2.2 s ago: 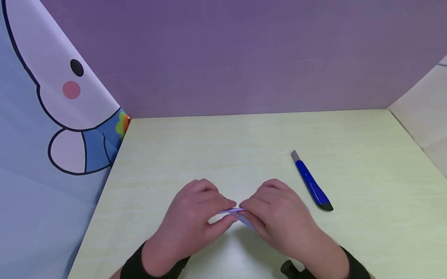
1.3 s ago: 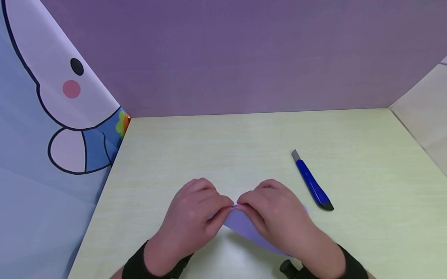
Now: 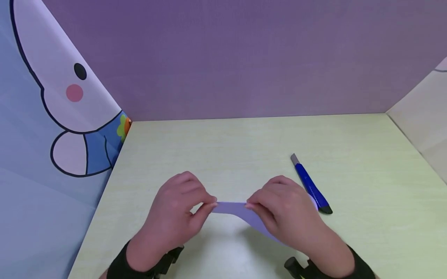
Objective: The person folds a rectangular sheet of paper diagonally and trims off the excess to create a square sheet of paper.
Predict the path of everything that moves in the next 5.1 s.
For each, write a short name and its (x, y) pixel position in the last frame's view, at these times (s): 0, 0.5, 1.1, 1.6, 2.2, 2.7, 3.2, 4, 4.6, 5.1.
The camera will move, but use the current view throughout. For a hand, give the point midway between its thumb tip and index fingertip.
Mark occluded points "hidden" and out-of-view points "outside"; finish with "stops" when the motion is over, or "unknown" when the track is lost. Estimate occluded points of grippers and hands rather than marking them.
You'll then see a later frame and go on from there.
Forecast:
folded purple paper: (250, 214) (250, 212) (255, 225) (251, 228) (246, 222) (245, 222) (244, 221) (242, 217) (237, 220) (232, 221)
right hand: (244, 201) (246, 202) (237, 204) (233, 205) (235, 204) (234, 203) (234, 203) stops

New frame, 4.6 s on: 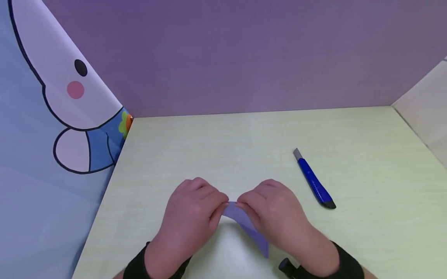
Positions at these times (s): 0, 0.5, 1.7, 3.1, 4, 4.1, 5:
folded purple paper: (242, 216) (236, 217) (225, 215) (226, 216) (236, 207) (237, 207) (241, 210)
left hand: (222, 198) (219, 198) (219, 197) (222, 195) (214, 190) (216, 191) (223, 195)
right hand: (236, 200) (235, 201) (237, 197) (240, 195) (245, 190) (243, 189) (237, 195)

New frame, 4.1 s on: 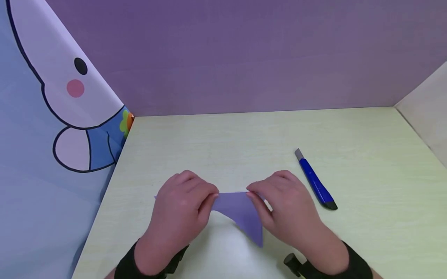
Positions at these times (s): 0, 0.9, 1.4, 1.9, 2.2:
folded purple paper: (237, 208) (241, 211) (251, 201) (254, 200) hidden
left hand: (216, 192) (223, 195) (211, 190) (204, 186) unknown

